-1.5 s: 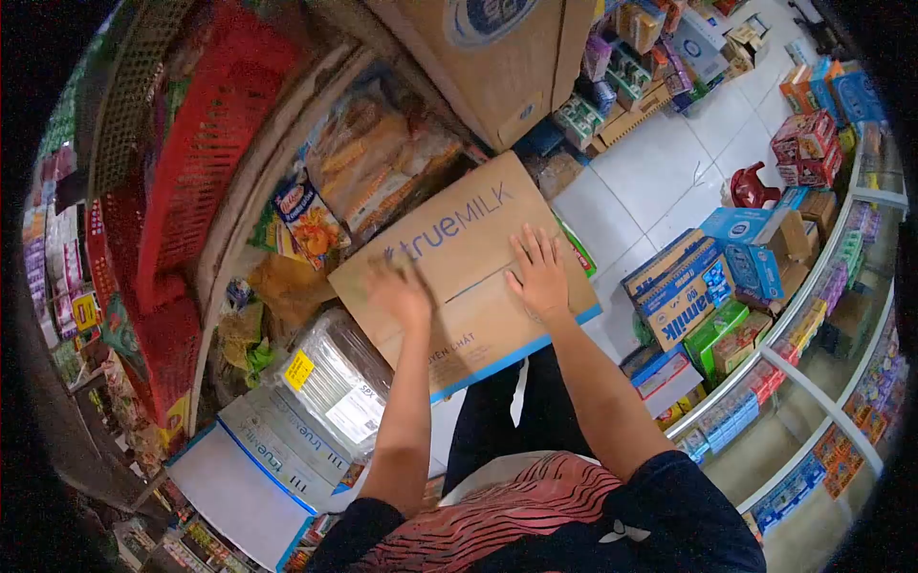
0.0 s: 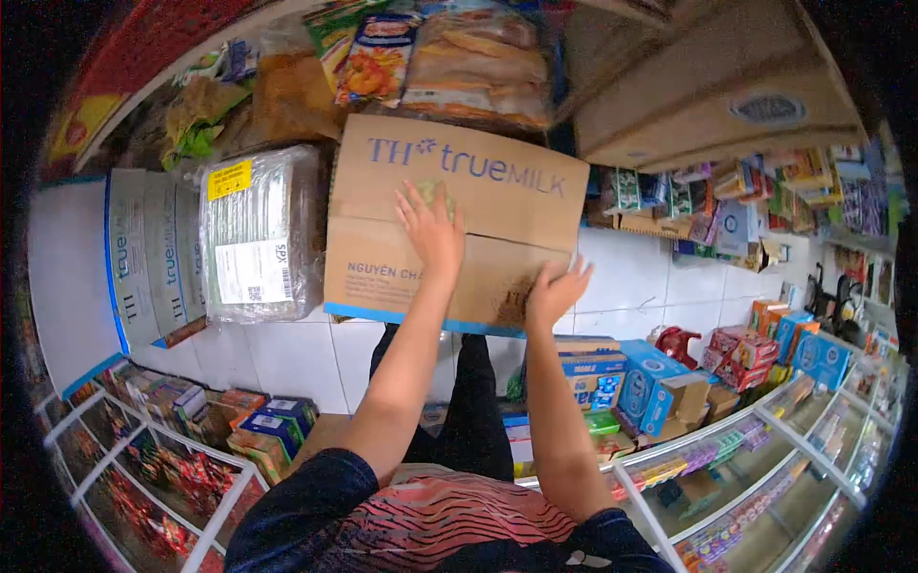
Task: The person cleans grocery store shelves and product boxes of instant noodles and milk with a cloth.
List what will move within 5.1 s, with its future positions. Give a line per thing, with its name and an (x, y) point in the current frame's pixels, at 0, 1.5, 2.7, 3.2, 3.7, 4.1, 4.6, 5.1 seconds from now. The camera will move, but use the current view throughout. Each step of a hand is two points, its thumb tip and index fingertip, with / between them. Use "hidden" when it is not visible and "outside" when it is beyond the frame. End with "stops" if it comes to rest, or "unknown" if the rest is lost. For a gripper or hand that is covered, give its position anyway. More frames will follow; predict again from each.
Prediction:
olive-green cleaning cloth: (430, 201) (408, 282) (192, 491) (173, 478) (117, 479) (111, 530) hidden hidden
left hand: (457, 204)/(437, 182) (428, 296)/(426, 277) (189, 502)/(186, 482) (187, 501)/(189, 495) (124, 491)/(124, 484) unknown
right hand: (551, 261)/(583, 256) (559, 281)/(559, 283) (197, 502)/(184, 486) (171, 472)/(168, 466) (122, 484)/(118, 479) (114, 530)/(109, 529) unknown

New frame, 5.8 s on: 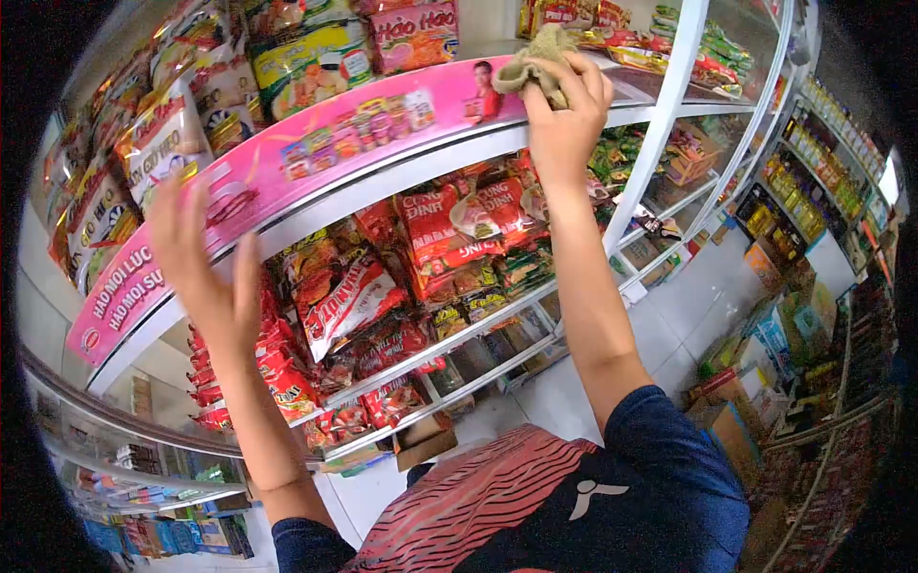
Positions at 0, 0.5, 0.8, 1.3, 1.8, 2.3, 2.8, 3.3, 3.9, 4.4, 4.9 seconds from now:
olive-green cleaning cloth: (542, 66) (517, 72) (431, 118) (345, 147) (475, 98) (417, 122) (227, 190) (203, 218) (135, 285) (85, 347) (306, 188)
left hand: (248, 225)/(201, 173) (311, 200)/(283, 136) (304, 198)/(274, 142) (286, 204)/(260, 146) (293, 200)/(257, 147) (437, 194)/(435, 145) (224, 199)/(207, 168) (238, 221)/(182, 211) (145, 268)/(99, 268) (86, 330)/(79, 331) (298, 197)/(284, 154)
right hand: (529, 85)/(525, 64) (511, 90)/(508, 68) (435, 147)/(422, 136) (358, 183)/(344, 168) (487, 124)/(465, 100) (535, 73)/(540, 14) (516, 45)/(519, 52) (521, 45)/(517, 49) (524, 44)/(517, 46) (524, 48)/(521, 48) (527, 65)/(528, 48)

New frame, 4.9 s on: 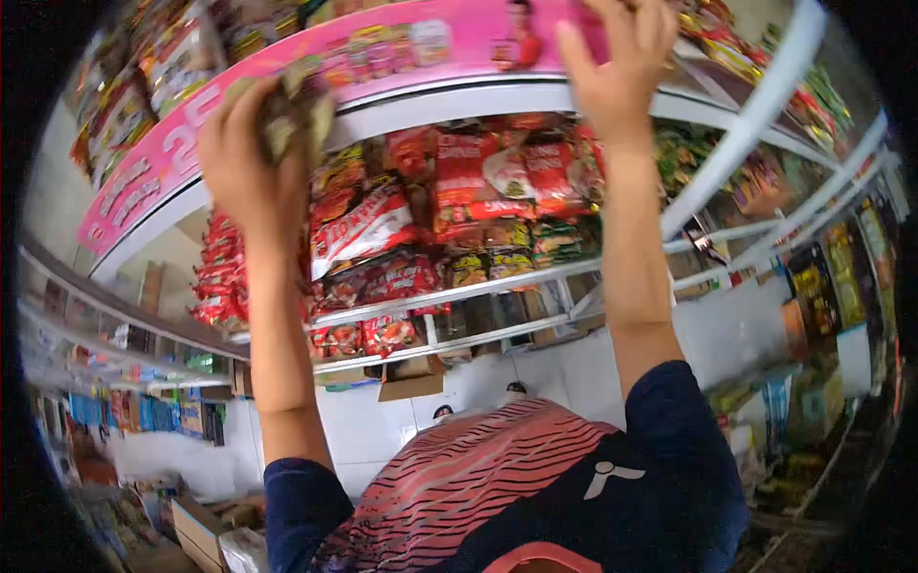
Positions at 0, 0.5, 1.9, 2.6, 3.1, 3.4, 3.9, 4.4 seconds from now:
olive-green cleaning cloth: (294, 115) (363, 310) (370, 289) (442, 264) (438, 266) (577, 240) (574, 240) (527, 271)
left hand: (288, 122)/(271, 79) (370, 314)/(366, 293) (389, 289)/(384, 290) (462, 261)/(443, 262) (411, 289)/(400, 271) (403, 304)/(392, 283) (404, 301)/(394, 280) (544, 290)/(528, 261)
right hand: (579, 12)/outside (525, 288)/(522, 267) (646, 234)/(657, 227) (636, 273)/(650, 257) (424, 312)/(418, 290) (560, 253)/(564, 242) (552, 264)/(557, 258) (528, 283)/(519, 272)

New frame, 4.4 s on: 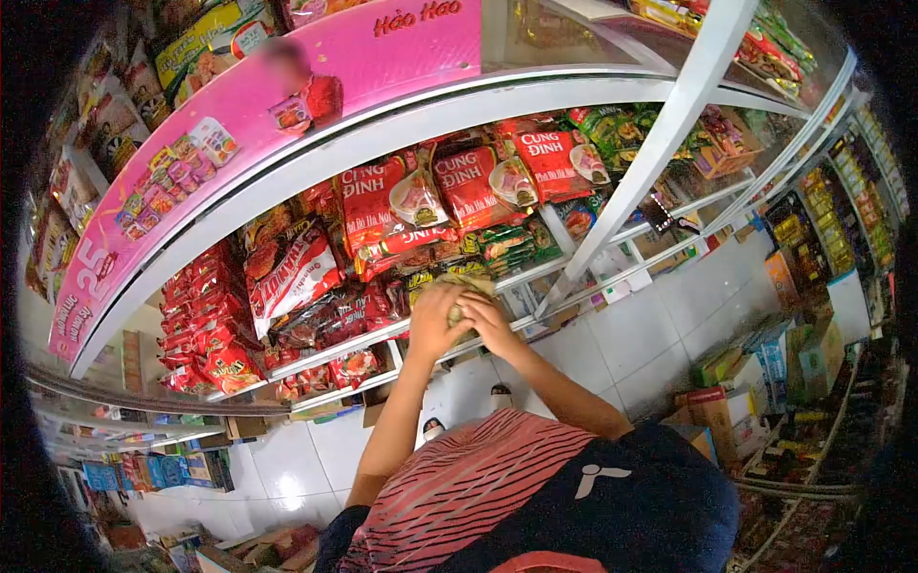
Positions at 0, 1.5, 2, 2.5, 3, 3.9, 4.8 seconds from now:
olive-green cleaning cloth: (459, 298) (452, 301) (433, 290) (531, 266) (379, 374) (584, 508) (653, 526)
left hand: (477, 319)/(458, 288) (448, 306)/(433, 300) (438, 300)/(424, 298) (339, 339)/(340, 347) (340, 357)/(337, 366) outside (690, 477)/(687, 464)
right hand: (463, 310)/(453, 299) (587, 222)/(586, 222) (523, 329)/(529, 307) (494, 269)/(504, 258) (376, 394)/(369, 382) (581, 505)/(587, 509) (652, 528)/(648, 534)

